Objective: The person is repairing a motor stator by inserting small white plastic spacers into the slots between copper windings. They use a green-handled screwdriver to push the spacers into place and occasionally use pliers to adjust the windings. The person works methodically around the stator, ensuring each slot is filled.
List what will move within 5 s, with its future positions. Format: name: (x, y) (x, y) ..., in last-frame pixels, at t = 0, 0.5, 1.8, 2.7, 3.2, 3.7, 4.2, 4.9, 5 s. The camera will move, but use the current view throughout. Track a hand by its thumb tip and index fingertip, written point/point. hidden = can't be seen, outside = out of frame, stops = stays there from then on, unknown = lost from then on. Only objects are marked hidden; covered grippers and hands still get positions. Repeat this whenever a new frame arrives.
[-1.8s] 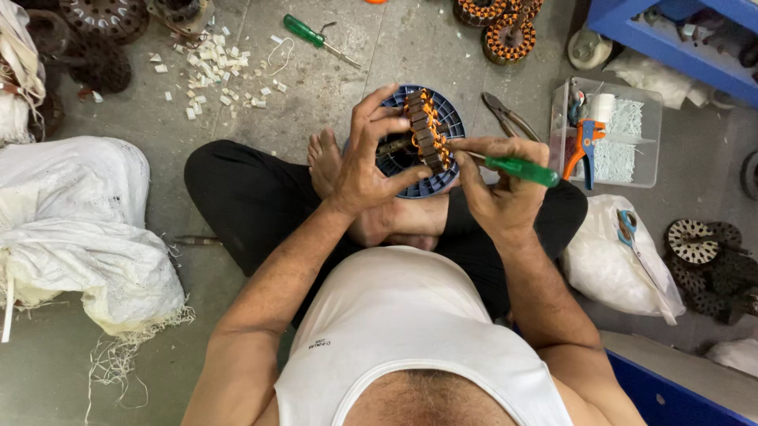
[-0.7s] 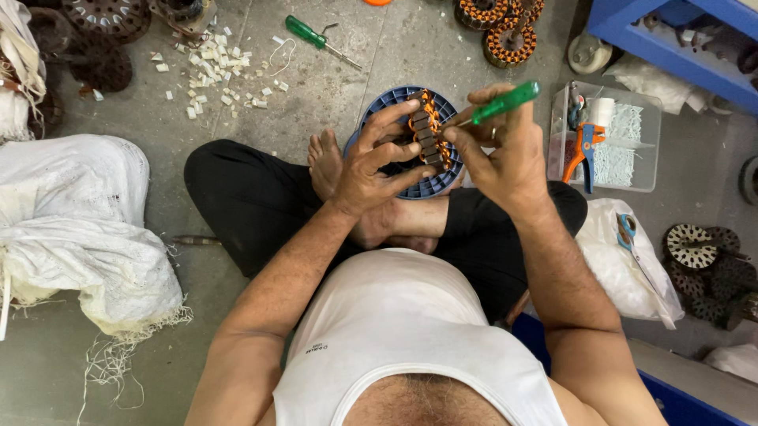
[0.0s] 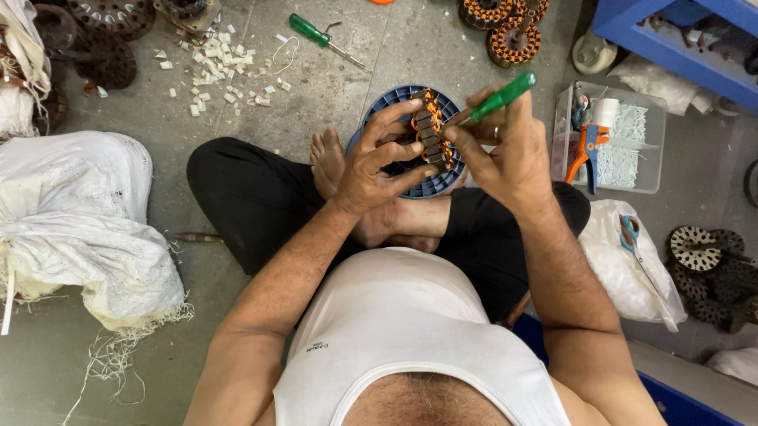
green-handled screwdriver: (483, 108) (559, 90) (517, 131) stops
small white plastic spacer: hidden hidden (493, 132) (456, 149) (457, 149) (457, 148) (453, 147) (448, 144) (447, 143)
left hand: (433, 174)/(420, 152) (432, 171)/(418, 149) (415, 153)/(403, 115) (434, 159)/(438, 102) stops
right hand: (451, 128)/(484, 92) (509, 114)/(544, 92) (502, 132)/(499, 125) (460, 157)/(466, 142) (459, 156)/(469, 144) (461, 155)/(470, 144) (460, 155)/(466, 144) (459, 148)/(456, 136) (453, 149)/(454, 136)

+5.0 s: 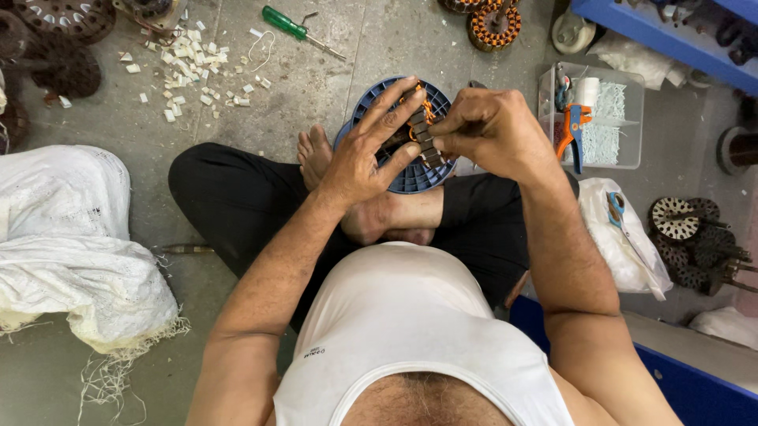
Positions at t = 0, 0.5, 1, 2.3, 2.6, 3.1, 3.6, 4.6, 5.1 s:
green-handled screwdriver: (498, 124) (498, 124) (498, 124) (476, 135) (477, 132) (544, 121) (501, 169) (489, 147) (496, 162)
left hand: (420, 150)/(421, 95) (407, 149)/(407, 89) (411, 156)/(409, 93) (426, 177)/(404, 94) (413, 162)/(407, 90) (408, 157)/(414, 97) (408, 156)/(417, 98) (402, 153)/(415, 100) (400, 153)/(412, 101)
right hand: (435, 142)/(435, 129) (434, 136)/(431, 122) (426, 138)/(425, 128) (465, 154)/(478, 149) (472, 147)/(480, 144) (515, 128)/(535, 111) (450, 160)/(491, 149) (443, 146)/(471, 132) (446, 153)/(479, 147)

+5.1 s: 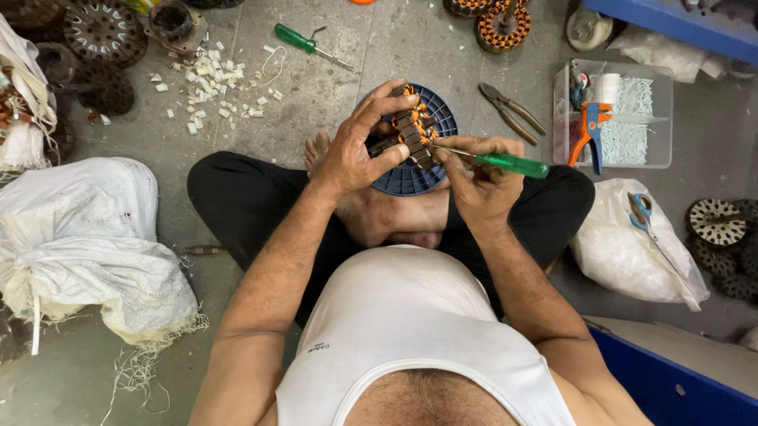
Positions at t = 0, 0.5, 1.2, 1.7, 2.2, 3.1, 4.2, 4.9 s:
green-handled screwdriver: (488, 160) (469, 167) (464, 155) (460, 143) (467, 112) (494, 109) (497, 124) (497, 124)
small white plastic spacer: hidden hidden hidden hidden hidden hidden (484, 164) (437, 214)
left hand: (401, 155)/(410, 103) (401, 153)/(410, 104) (424, 176)/(403, 148) (423, 169)/(398, 152) (425, 170)/(401, 153) (418, 170)/(387, 124) (448, 207)/(442, 181) (434, 225)/(431, 220)
right hand: (446, 153)/(477, 146) (429, 149)/(454, 151) (434, 147)/(457, 139) (432, 140)/(451, 131) (435, 127)/(460, 99) (495, 135)/(503, 111) (492, 168)/(508, 150) (445, 218)/(451, 210)

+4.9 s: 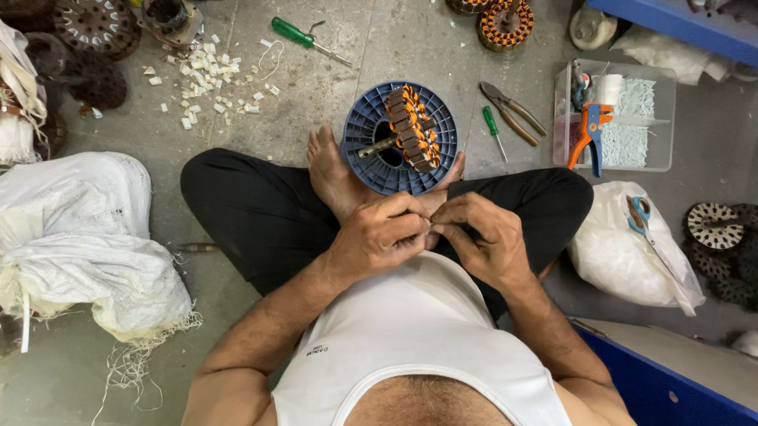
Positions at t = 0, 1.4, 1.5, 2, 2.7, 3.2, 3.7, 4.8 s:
small white plastic spacer: (429, 222) (435, 146) (434, 146) (433, 146) (427, 145) (422, 144) (414, 143) hidden
left hand: (426, 232)/(422, 228) (412, 158)/(417, 106) (413, 156)/(417, 106) (415, 158)/(420, 106) (416, 155)/(416, 102) (407, 158)/(408, 105) (406, 161)/(406, 104) (429, 174)/(440, 104)
right hand: (437, 226)/(443, 218) (440, 155)/(446, 148) (440, 157)/(445, 149) (444, 162)/(440, 148) (430, 147)/(430, 137) (432, 148)/(432, 138) (425, 146)/(427, 136) (488, 140)/(496, 127)

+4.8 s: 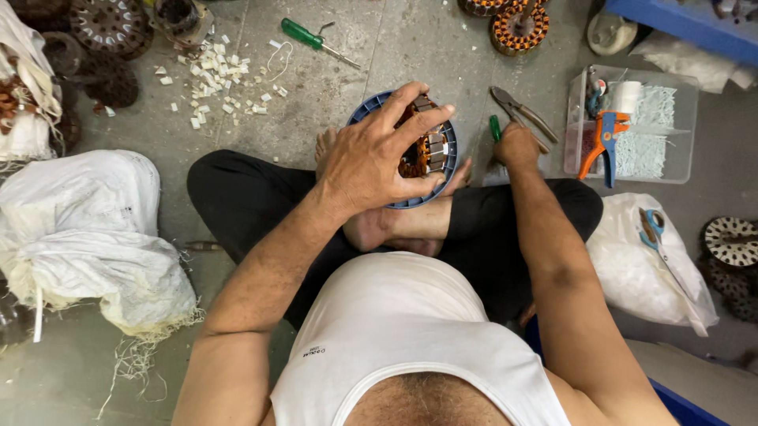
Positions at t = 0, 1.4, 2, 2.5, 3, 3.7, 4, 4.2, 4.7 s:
copper-wound motor stator: (423, 137) (443, 139) stops
green-handled screwdriver: (496, 134) (526, 153) (524, 134) (518, 131) stops
left hand: (436, 177)/(448, 108) (454, 178)/(466, 142) (453, 183)/(465, 140) (450, 181)/(466, 140) (450, 180)/(465, 140) (451, 182)/(470, 132) stops
right hand: (499, 144)/(507, 131) (493, 155)/(538, 142) (489, 142)/(529, 128) (484, 142)/(523, 120) (490, 137)/(528, 116) (490, 138)/(531, 114) (486, 137)/(528, 116) stops

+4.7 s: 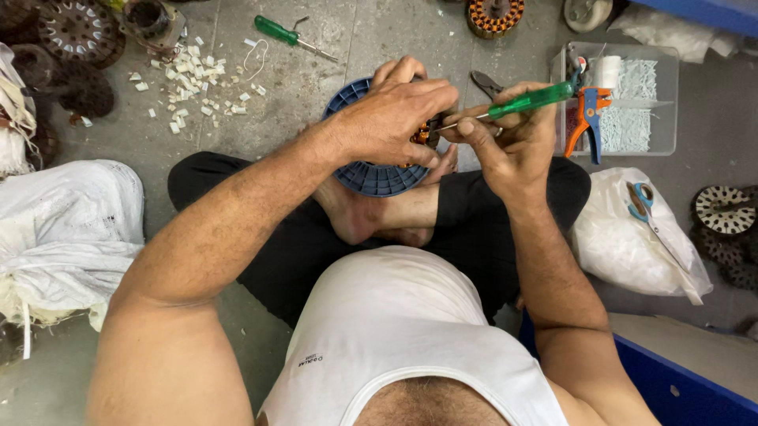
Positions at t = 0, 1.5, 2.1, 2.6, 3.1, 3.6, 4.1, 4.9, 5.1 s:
green-handled screwdriver: (501, 110) (503, 156) (500, 162) (491, 174) (479, 185) (477, 184) (475, 192) (442, 200) (437, 198)
left hand: (433, 168)/(450, 120) (457, 152)/(437, 108) (446, 148)/(436, 110) (443, 151)/(436, 110) (439, 146)/(437, 109) (438, 146)/(436, 108) (437, 147)/(437, 109) (438, 140)/(434, 112) (438, 137)/(435, 108)
right hand: (465, 123)/(505, 96) (471, 151)/(511, 143) (470, 152)/(505, 148) (462, 158)/(493, 156) (453, 161)/(479, 168) (453, 162)/(471, 164) (449, 163)/(460, 170) (430, 176)/(431, 175) (428, 176)/(427, 172)

